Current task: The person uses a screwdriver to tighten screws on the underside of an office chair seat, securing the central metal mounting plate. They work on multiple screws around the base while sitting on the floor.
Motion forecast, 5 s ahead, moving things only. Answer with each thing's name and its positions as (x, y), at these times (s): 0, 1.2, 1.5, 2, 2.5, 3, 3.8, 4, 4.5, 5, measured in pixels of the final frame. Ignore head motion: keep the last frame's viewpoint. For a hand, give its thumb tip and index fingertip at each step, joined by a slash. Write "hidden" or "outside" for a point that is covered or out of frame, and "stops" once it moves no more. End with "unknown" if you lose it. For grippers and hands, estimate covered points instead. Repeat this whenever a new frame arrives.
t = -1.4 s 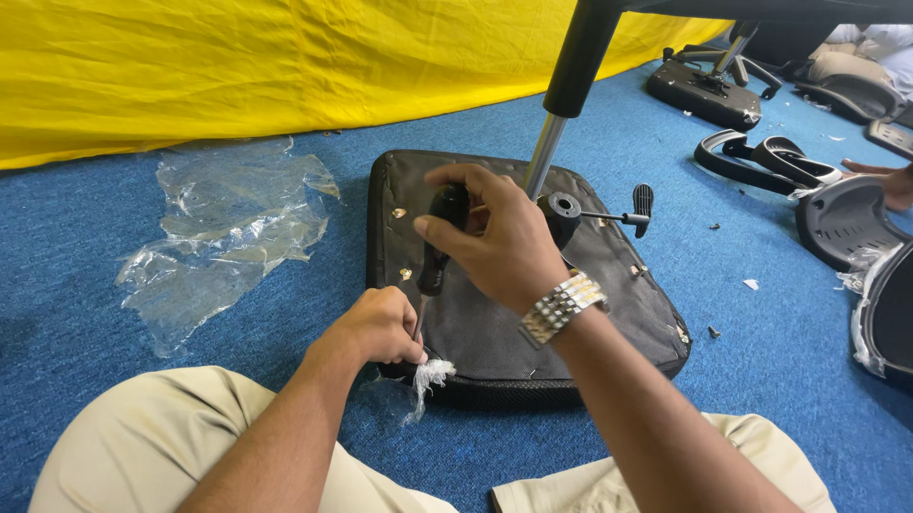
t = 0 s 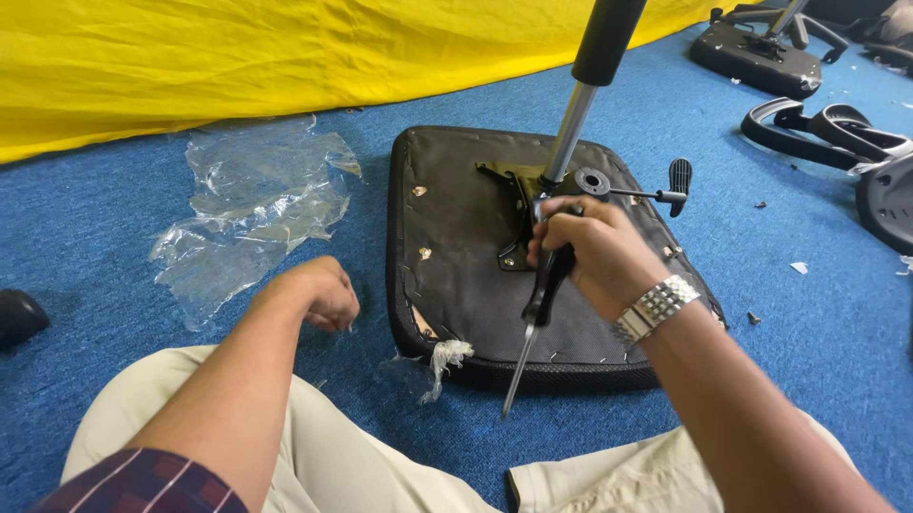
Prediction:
black-handled screwdriver: (538, 306) (438, 183) (439, 186) (436, 186) (438, 183) (433, 183) stops
left hand: (346, 323)/(352, 317) (423, 206)/(428, 203) (430, 211)/(432, 197) (439, 196)/(438, 182) (443, 198)/(440, 181) (439, 199)/(433, 180) (446, 201)/(438, 184) (447, 204)/(441, 184) (446, 197)/(442, 182) (451, 197)/(444, 183)
right hand: (542, 230)/(536, 205) (432, 133)/(451, 106) (434, 135)/(444, 115) (420, 126)/(427, 122) (432, 143)/(454, 142) (421, 145)/(448, 133) (423, 162)/(431, 116) (421, 157)/(439, 136) (412, 147)/(419, 131) (424, 134)/(431, 113)

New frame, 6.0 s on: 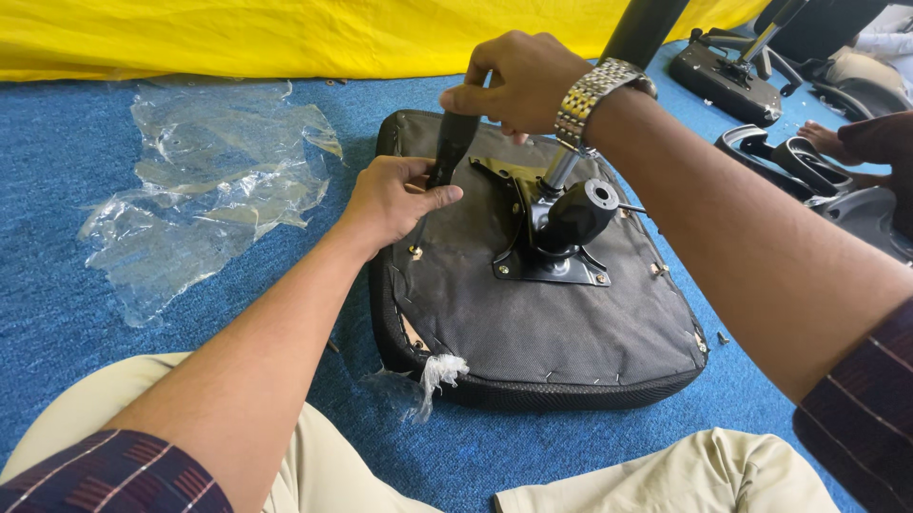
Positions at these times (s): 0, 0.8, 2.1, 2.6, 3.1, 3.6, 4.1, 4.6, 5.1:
left hand: (457, 196)/(446, 176) (457, 196)/(450, 170) (457, 195)/(449, 176) (452, 192)/(445, 170) (457, 191)/(453, 173) (451, 194)/(447, 172) (454, 182)/(447, 163) (456, 188)/(450, 169) (418, 262)/(418, 237)
right hand: (461, 106)/(485, 94) (454, 103)/(472, 97) (459, 108)/(454, 66) (467, 93)/(495, 83) (452, 115)/(436, 90) (452, 91)/(473, 71) (456, 102)/(458, 81) (455, 90)/(447, 60) (452, 96)/(440, 74)

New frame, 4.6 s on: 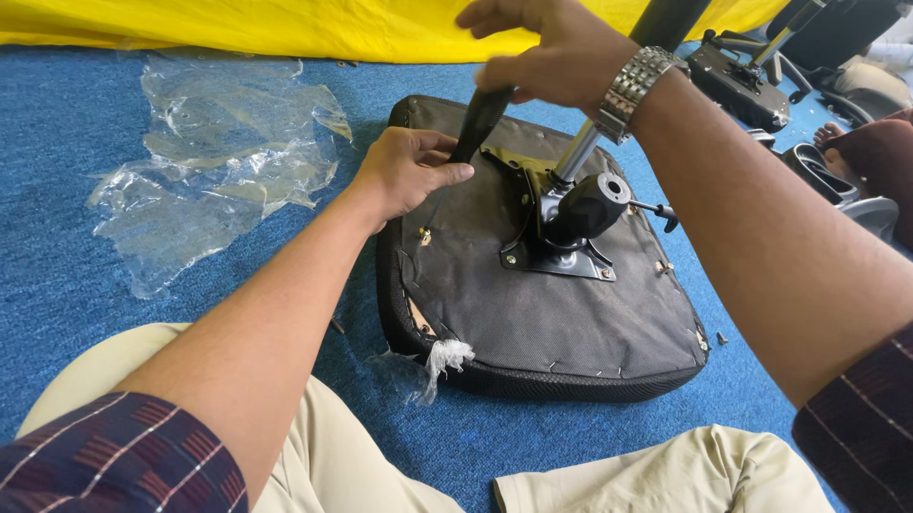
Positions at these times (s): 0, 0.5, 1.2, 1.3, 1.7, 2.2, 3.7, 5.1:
black-handled screwdriver: (464, 150) (459, 155) (461, 164) (461, 164) (468, 169) (451, 157) stops
left hand: (471, 174)/(465, 154) (425, 247)/(426, 222) (421, 244)/(418, 227) (420, 243)/(419, 227) (422, 246)/(416, 230) (450, 192)/(450, 171) (453, 195)/(437, 184) (425, 240)/(418, 220)
right hand: (479, 72)/(472, 40) (475, 78)/(463, 55) (476, 88)/(464, 54) (463, 85)/(470, 53) (460, 99)/(482, 68) (451, 83)/(456, 59) (465, 90)/(479, 57) (462, 121)/(468, 69)

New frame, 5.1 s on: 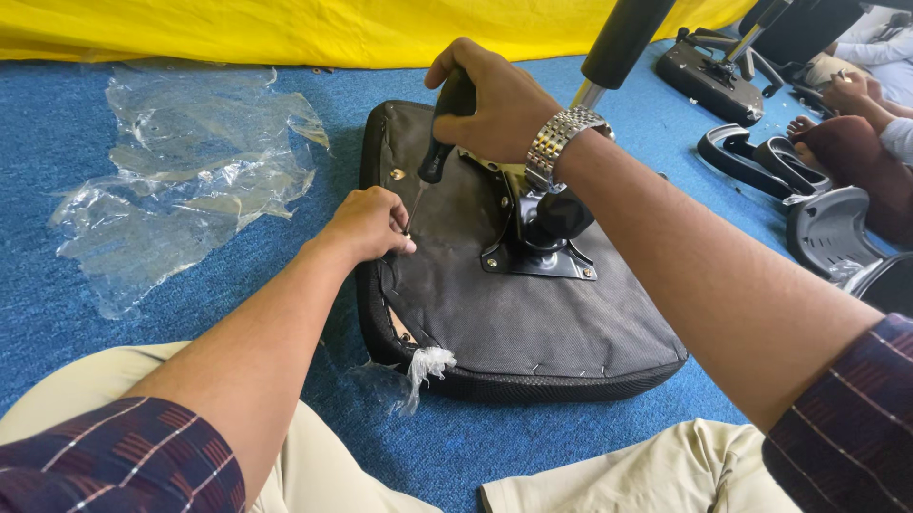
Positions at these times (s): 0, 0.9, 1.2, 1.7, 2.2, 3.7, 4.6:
black-handled screwdriver: (434, 162) (437, 164) (437, 168) (443, 141) (503, 210) (476, 272) (475, 264)
small metal screw: (407, 234) (404, 236) (408, 241) (404, 211) (314, 305) stops
left hand: (408, 248)/(400, 228) (403, 247)/(403, 234) (400, 239)/(401, 234) (408, 226)/(402, 214) (302, 311)/(316, 302) (389, 510)/(376, 501) (443, 436)/(420, 426)
right hand: (438, 129)/(442, 78) (432, 112)/(448, 79) (427, 135)/(430, 73) (459, 91)/(469, 54) (563, 209)/(560, 214) (524, 277)/(519, 276) (520, 272)/(518, 272)

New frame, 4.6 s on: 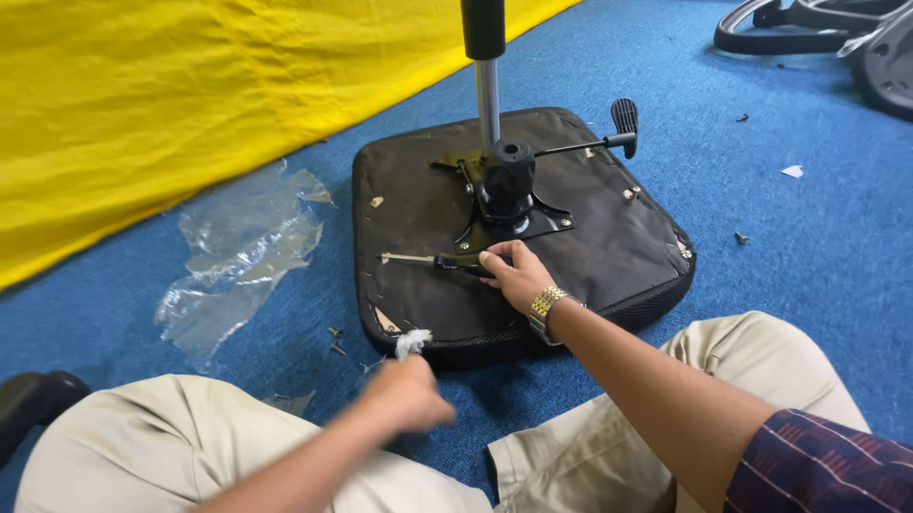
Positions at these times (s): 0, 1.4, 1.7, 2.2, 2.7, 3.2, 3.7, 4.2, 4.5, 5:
black-handled screwdriver: (444, 262) (347, 159) (350, 155) (346, 149) (343, 150) (341, 152) (347, 154) (345, 157) (338, 157) (347, 156)
left hand: (444, 415)/(424, 412) (356, 232)/(354, 223) (358, 236)/(356, 227) (350, 222)/(348, 211) (341, 161)/(341, 146) (341, 155)/(342, 145) (345, 159)/(345, 149) (352, 164)/(347, 154) (355, 162)/(348, 160) (359, 162)/(353, 167)
right hand: (482, 254)/(489, 254) (331, 114)/(353, 110) (327, 112)/(354, 106) (329, 116)/(356, 107) (316, 123)/(349, 107) (315, 131)/(318, 114) (316, 124)/(347, 111) (311, 124)/(337, 107) (308, 133)/(337, 116) (319, 124)/(337, 93)

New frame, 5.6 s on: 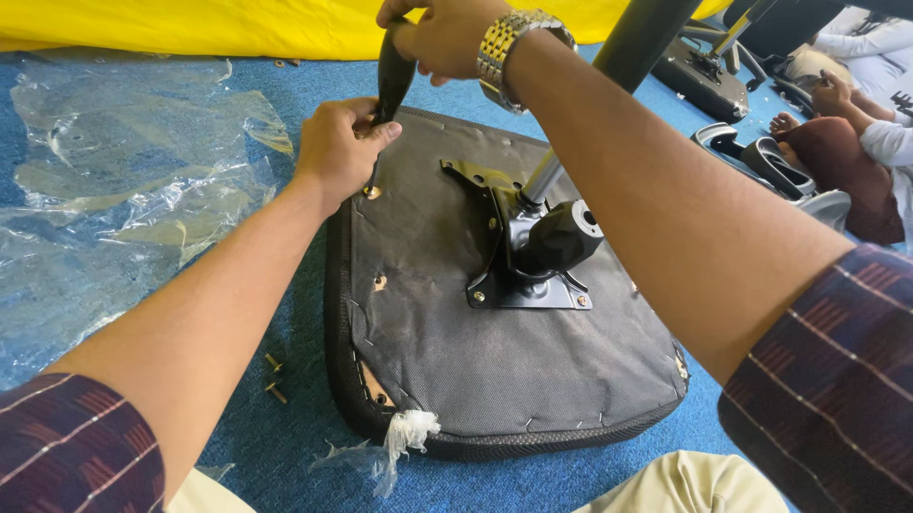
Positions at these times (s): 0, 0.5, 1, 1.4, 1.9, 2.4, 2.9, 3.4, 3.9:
right hand: (392, 26)/(397, 29) (391, 18)/(404, 17) (393, 23)/(408, 25) (390, 29)/(406, 27) (398, 28)/(435, 26) (397, 24)/(425, 40) (403, 48)/(421, 51) (390, 33)/(411, 45) (405, 41)/(426, 52)

